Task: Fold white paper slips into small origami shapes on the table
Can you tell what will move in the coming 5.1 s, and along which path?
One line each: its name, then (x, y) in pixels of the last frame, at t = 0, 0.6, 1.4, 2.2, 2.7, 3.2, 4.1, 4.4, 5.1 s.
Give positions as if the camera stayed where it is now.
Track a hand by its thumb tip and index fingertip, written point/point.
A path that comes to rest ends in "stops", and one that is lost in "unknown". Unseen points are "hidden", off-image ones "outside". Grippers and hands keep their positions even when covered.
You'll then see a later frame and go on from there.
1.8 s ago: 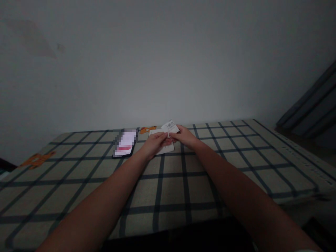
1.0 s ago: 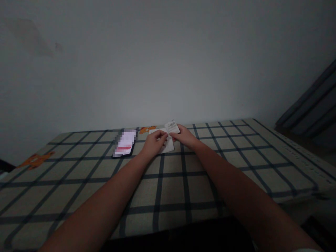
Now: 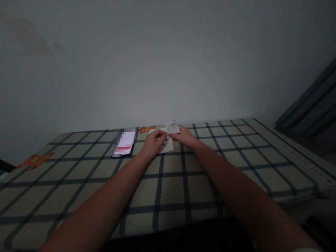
folded white paper slip: (172, 127) (170, 126) (170, 132) (167, 135) (169, 136) (169, 138) (171, 140) (171, 140) (169, 138)
left hand: (167, 135)/(167, 137) (167, 136)/(167, 138) (160, 130)/(168, 130) (169, 138)/(167, 127) (166, 135)/(167, 130) (166, 135)/(167, 134) (168, 136)/(168, 136) (169, 137)/(170, 136) (166, 135)/(166, 129)

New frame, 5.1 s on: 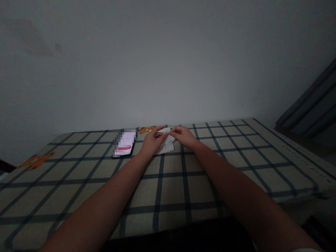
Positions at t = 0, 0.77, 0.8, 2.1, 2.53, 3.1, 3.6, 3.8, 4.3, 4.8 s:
folded white paper slip: (169, 139) (167, 138) (167, 138) (170, 135) (172, 137) (167, 131) (166, 134) (165, 135) (167, 137) (170, 133)
left hand: (167, 135)/(166, 129) (163, 132)/(164, 131) (164, 132)/(164, 131) (166, 134)/(169, 133) (168, 135)/(170, 134) (160, 129)/(168, 136) (164, 133)/(165, 131) (163, 135)/(164, 132) (164, 134)/(167, 130) (166, 134)/(167, 131)
right hand: (170, 133)/(170, 135) (170, 135)/(169, 136) (170, 135)/(169, 136) (172, 131)/(172, 129) (173, 130)/(173, 132) (172, 131)/(170, 129) (169, 141)/(165, 133) (169, 140)/(165, 134) (171, 133)/(168, 135) (174, 128)/(171, 131)

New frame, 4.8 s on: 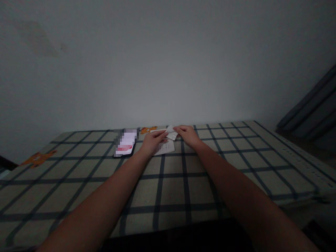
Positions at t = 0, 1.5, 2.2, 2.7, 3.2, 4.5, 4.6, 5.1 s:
right hand: (175, 129)/(172, 132) (174, 135)/(173, 135) stops

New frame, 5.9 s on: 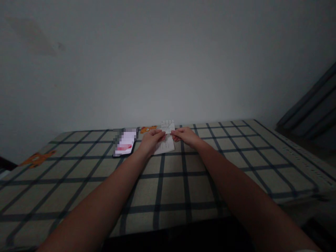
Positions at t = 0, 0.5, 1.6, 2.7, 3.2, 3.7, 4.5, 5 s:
right hand: (172, 132)/(173, 137) (174, 130)/(174, 136) (175, 129)/(174, 135) (173, 133)/(174, 137) (172, 133)/(173, 137) (174, 129)/(173, 131) (175, 133)/(172, 129) (174, 135)/(170, 131)

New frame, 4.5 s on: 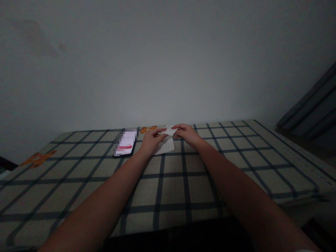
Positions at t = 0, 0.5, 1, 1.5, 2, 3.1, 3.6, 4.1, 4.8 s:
left hand: (167, 136)/(166, 130) (168, 136)/(168, 133) (168, 135)/(167, 129) (168, 136)/(168, 130) (166, 133)/(167, 133) (165, 134)/(167, 138) (166, 134)/(165, 140) unknown
right hand: (175, 133)/(172, 129) (174, 135)/(170, 131) (174, 130)/(173, 134) (172, 133)/(171, 131) (172, 133)/(171, 136) (172, 134)/(170, 136) (172, 135)/(170, 136) (171, 138)/(171, 141) (170, 139)/(171, 142)

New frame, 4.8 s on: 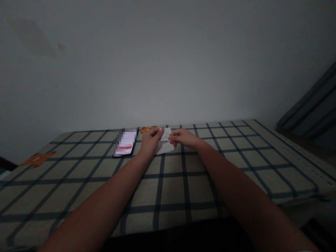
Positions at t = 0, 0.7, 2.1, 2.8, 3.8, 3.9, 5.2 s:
left hand: (164, 131)/(164, 132) (161, 129)/(163, 130) (168, 135)/(168, 138) (167, 135)/(169, 131) (165, 136)/(168, 129) (165, 135)/(167, 128) (170, 138)/(168, 141)
right hand: (170, 139)/(171, 142) (169, 139)/(171, 142) (171, 132)/(173, 136) (172, 134)/(170, 134) (173, 135)/(170, 133) (174, 136)/(170, 134) (171, 134)/(172, 136)

